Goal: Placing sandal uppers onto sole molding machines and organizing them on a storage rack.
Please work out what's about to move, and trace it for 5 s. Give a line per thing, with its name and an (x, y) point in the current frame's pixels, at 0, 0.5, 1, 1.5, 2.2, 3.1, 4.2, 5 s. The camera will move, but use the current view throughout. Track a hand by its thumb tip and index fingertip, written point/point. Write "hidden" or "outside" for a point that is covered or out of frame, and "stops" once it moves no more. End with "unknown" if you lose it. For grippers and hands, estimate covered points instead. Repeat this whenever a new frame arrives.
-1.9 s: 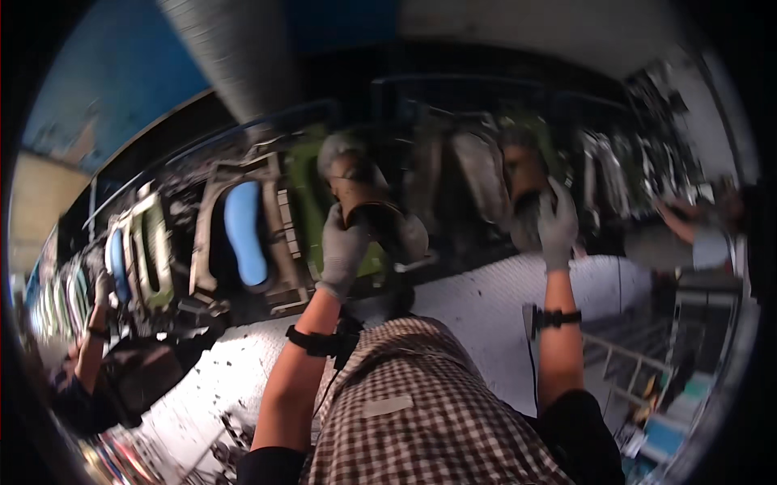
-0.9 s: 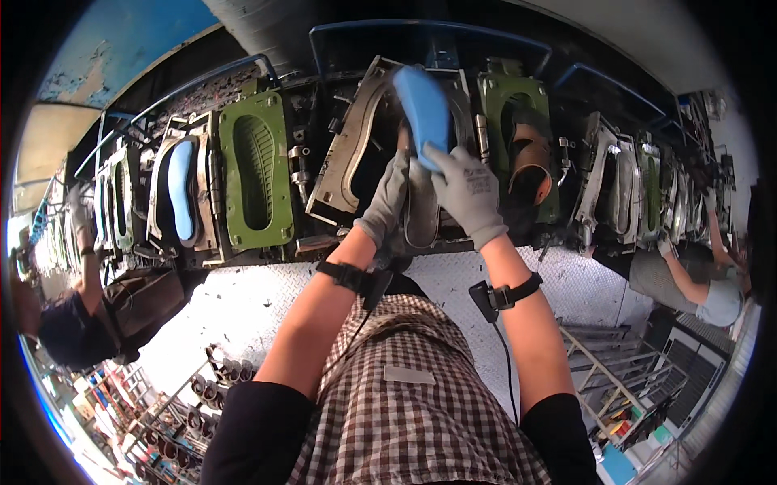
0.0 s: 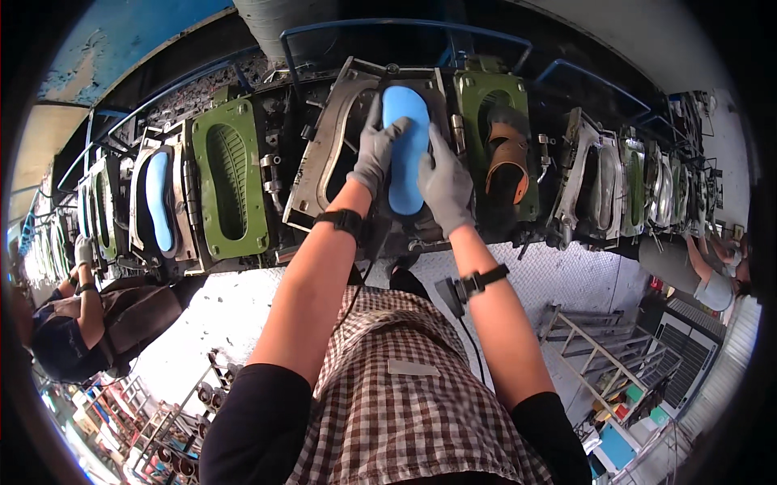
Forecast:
brown sandal upper with blue insole: (506, 164) (506, 164) (629, 198) (617, 156) (611, 174) (606, 181) (564, 230) (564, 230)
left hand: (411, 122)/(387, 98) (486, 178)/(475, 136) (602, 202)/(585, 176) (593, 192)/(586, 181) (590, 230)/(580, 214) (604, 173)/(589, 156) outside outside
right hand: (428, 157)/(436, 128) (522, 205)/(540, 186) (625, 234)/(627, 227) (608, 194)/(607, 185) (605, 215)/(602, 207) (609, 189)/(613, 170) outside outside

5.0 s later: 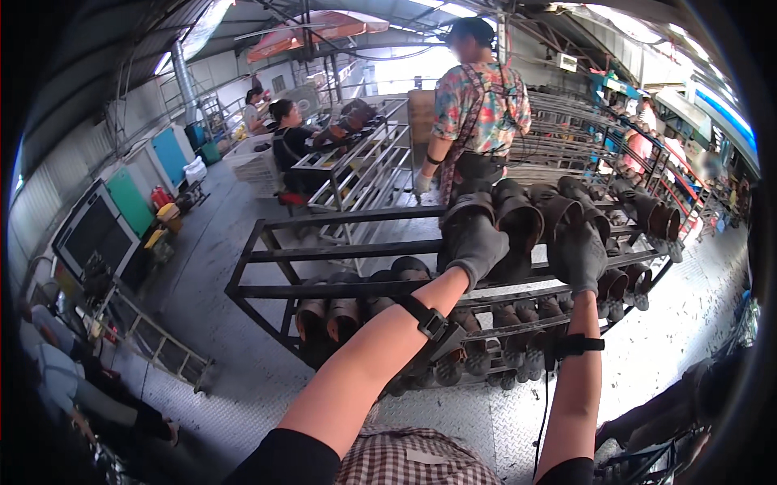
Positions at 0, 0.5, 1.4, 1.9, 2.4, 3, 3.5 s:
brown sandal upper with blue insole: (467, 224) (510, 270) outside hidden hidden hidden outside
brown sandal upper with blue insole: (518, 224) (562, 245) outside outside hidden hidden hidden
brown sandal upper with blue insole: (559, 218) (566, 330) outside (136, 479) (105, 464) stops
brown sandal upper with blue insole: (591, 218) (607, 309) outside (121, 468) (100, 450) stops
left hand: (502, 228)/(496, 208) (525, 320)/(540, 285) outside unknown
right hand: (570, 230)/(584, 226) (586, 350)/(589, 319) outside (130, 471)/(123, 465) (130, 478)/(121, 474) unknown

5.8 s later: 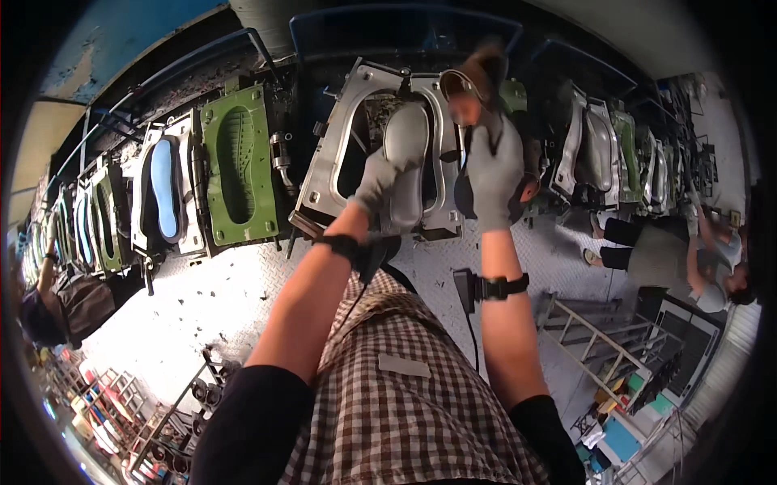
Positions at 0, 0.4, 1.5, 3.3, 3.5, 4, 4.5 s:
brown sandal upper with blue insole: (476, 95) (396, 151) (404, 151) (438, 140) stops
brown sandal upper with blue insole: (488, 150) (488, 150) (488, 150) (584, 160) (590, 170) (593, 152) (592, 149)
left hand: (420, 159)/(415, 148) (412, 242)/(419, 221) (396, 122)/(391, 108) (557, 181)/(570, 177) (588, 164)/(565, 156) (593, 134)/(571, 113) (628, 173)/(624, 141)
right hand: (479, 133)/(491, 117) (394, 205)/(397, 197) (470, 191)/(476, 162) (587, 198)/(584, 187) (598, 175)/(598, 161) (597, 160)/(599, 142) (638, 182)/(645, 169)

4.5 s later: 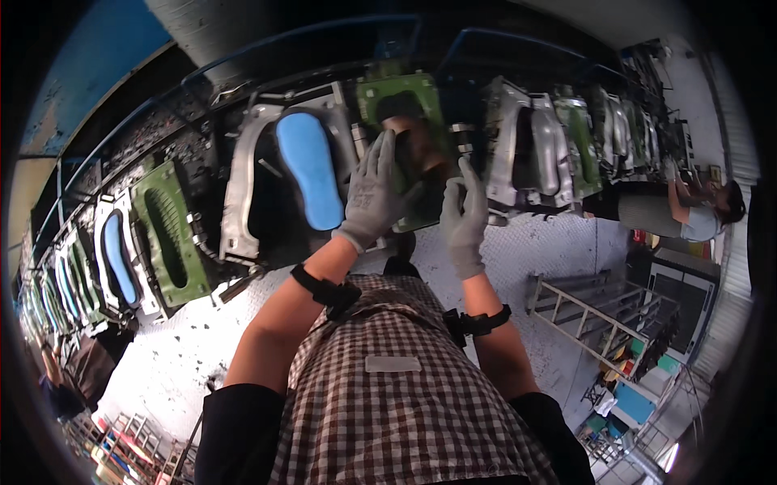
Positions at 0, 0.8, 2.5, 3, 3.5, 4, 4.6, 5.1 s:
brown sandal upper with blue insole: (416, 148) (582, 126) (551, 146) (462, 214) stops
brown sandal upper with blue insole: hidden hidden hidden hidden hidden hidden (339, 404) (358, 371)
brown sandal upper with blue insole: hidden hidden hidden hidden hidden hidden (324, 400) (353, 362)
brown sandal upper with blue insole: hidden hidden hidden hidden hidden hidden (305, 406) (315, 380)
brown sandal upper with blue insole: hidden hidden hidden hidden hidden hidden (293, 406) (299, 376)
left hand: (410, 180)/(377, 131) (538, 154)/(527, 149) (535, 223)/(515, 195) (450, 358)/(453, 353) (453, 376)/(453, 371) (368, 396)/(371, 391) (325, 398)/(332, 398) (358, 370)/(357, 368)
right hand: (445, 187)/(459, 160) (591, 153)/(592, 143) (547, 183)/(542, 168) (488, 298)/(473, 300) (415, 360)/(406, 359) (330, 383)/(323, 378) (307, 396)/(295, 398) (312, 370)/(304, 365)

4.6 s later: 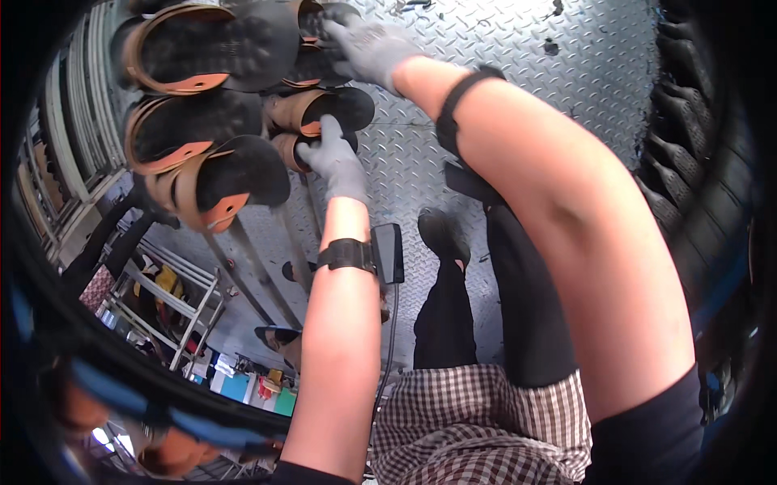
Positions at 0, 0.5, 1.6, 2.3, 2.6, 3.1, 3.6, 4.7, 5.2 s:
brown sandal upper with blue insole: (303, 152) (401, 206) outside (514, 482) (522, 476) outside (573, 482) (567, 466) (563, 472)
brown sandal upper with blue insole: (318, 112) (427, 202) outside (506, 477) (513, 472) stops
brown sandal upper with blue insole: (313, 63) (439, 134) outside (494, 475) (502, 475) stops
brown sandal upper with blue insole: (318, 22) (473, 92) outside (486, 481) (495, 477) stops
left hand: (325, 115)/(314, 127) (408, 212)/(402, 201) outside (506, 476)/(510, 469) (514, 470)/(517, 462) (568, 466)/(572, 459) (570, 458)/(573, 446) (576, 457)/(593, 445) (555, 475)/(568, 472)
right hand: (338, 65)/(333, 27) (468, 128)/(482, 106) outside (484, 473)/(482, 471) (491, 472)/(492, 470) (526, 478)/(530, 474) (562, 469)/(567, 469) (559, 456)/(570, 454) (507, 466)/(496, 468)

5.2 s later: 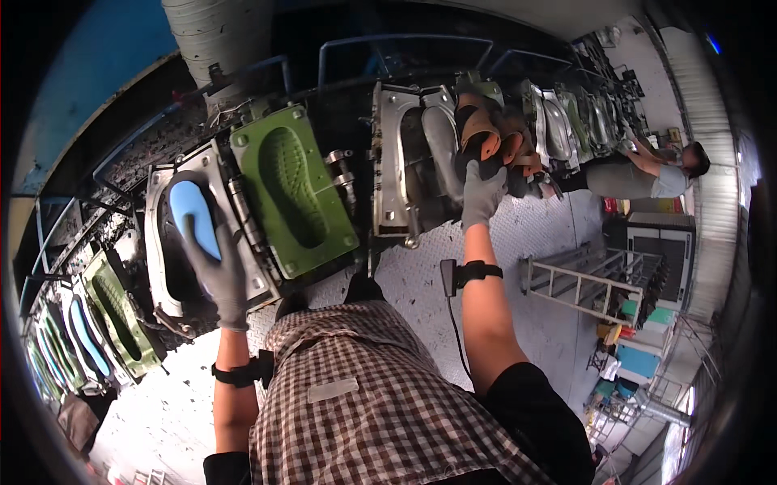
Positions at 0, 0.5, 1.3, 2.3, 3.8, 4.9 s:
brown sandal upper with blue insole: (478, 133) (473, 135) (435, 179) (447, 150) stops
brown sandal upper with blue insole: (510, 143) (510, 143) (510, 143) (511, 133) (568, 113) (560, 130)
brown sandal upper with blue insole: (529, 160) (529, 160) (529, 160) (519, 147) (577, 129) (577, 129)
left hand: (222, 229)/(191, 216) (438, 152)/(428, 149) (440, 225)/(436, 200) (493, 157)/(482, 124) (544, 133)/(532, 130) (550, 116)/(525, 108)
right hand: (471, 163)/(502, 170) (502, 152)/(502, 143) (450, 191)/(444, 176) (517, 168)/(541, 138) (562, 135)/(557, 127) (559, 133)/(556, 117)

